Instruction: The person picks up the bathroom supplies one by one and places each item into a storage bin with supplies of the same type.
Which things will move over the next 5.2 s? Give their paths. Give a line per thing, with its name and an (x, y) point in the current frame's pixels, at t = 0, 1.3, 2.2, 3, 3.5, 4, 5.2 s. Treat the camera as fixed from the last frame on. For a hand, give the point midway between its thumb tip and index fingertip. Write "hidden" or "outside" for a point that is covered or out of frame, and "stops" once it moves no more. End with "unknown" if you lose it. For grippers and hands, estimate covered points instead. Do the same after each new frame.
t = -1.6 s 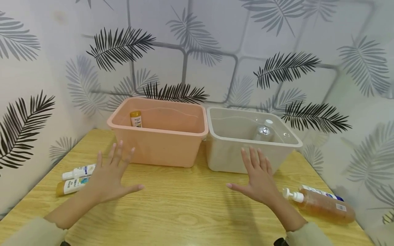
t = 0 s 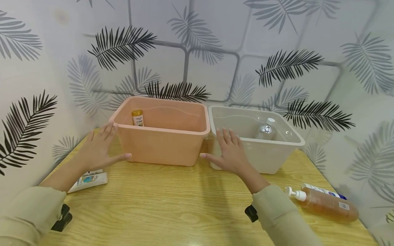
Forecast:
left hand: (131, 138) (132, 128) unknown
right hand: (210, 140) (197, 133) unknown

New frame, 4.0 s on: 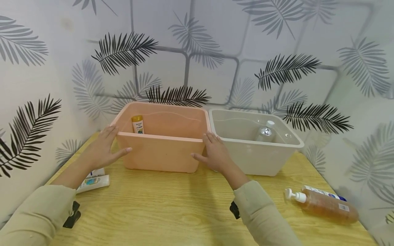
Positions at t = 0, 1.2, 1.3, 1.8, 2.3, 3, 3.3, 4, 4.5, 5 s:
pink plastic storage bin: (161, 137) (161, 137) (162, 138) (161, 139) (161, 141) (160, 142) (160, 143) (159, 145) stops
right hand: (199, 142) (199, 142) (199, 143) (200, 143) (200, 146) (200, 149) (200, 150) (200, 152) stops

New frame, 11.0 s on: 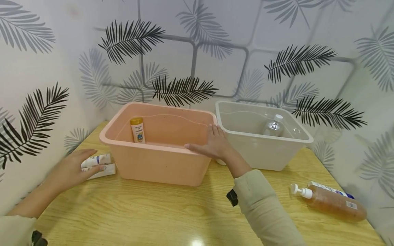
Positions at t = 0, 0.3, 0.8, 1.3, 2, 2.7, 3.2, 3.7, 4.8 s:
white shampoo bottle with gold cap: (98, 172) (98, 172) (98, 172) (89, 172) (91, 172) (90, 173) (91, 172) stops
left hand: (109, 156) (108, 162) (102, 164) (99, 166) (95, 170) (93, 173) (91, 174) (91, 176) (93, 171)

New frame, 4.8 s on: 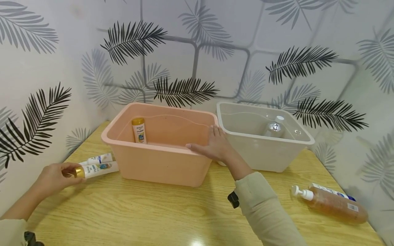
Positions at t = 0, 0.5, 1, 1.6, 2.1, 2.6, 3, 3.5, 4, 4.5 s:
white shampoo bottle with gold cap: (96, 170) (96, 168) (94, 162) (89, 151) (84, 138) (81, 132) (82, 125) (92, 118) (107, 112) (121, 116)
left hand: (94, 170) (94, 167) (92, 161) (89, 151) (83, 143) (80, 135) (77, 128) (88, 123) (102, 118) (115, 119)

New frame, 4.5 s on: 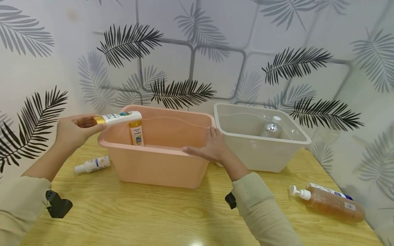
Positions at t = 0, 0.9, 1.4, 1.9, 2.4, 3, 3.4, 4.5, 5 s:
white shampoo bottle with gold cap: (118, 118) (134, 126) (142, 128) (150, 133) (152, 139) hidden hidden hidden hidden
left hand: (111, 121) (129, 126) (138, 128) (146, 131) (149, 136) (148, 133) (143, 123) (107, 123) (105, 132)

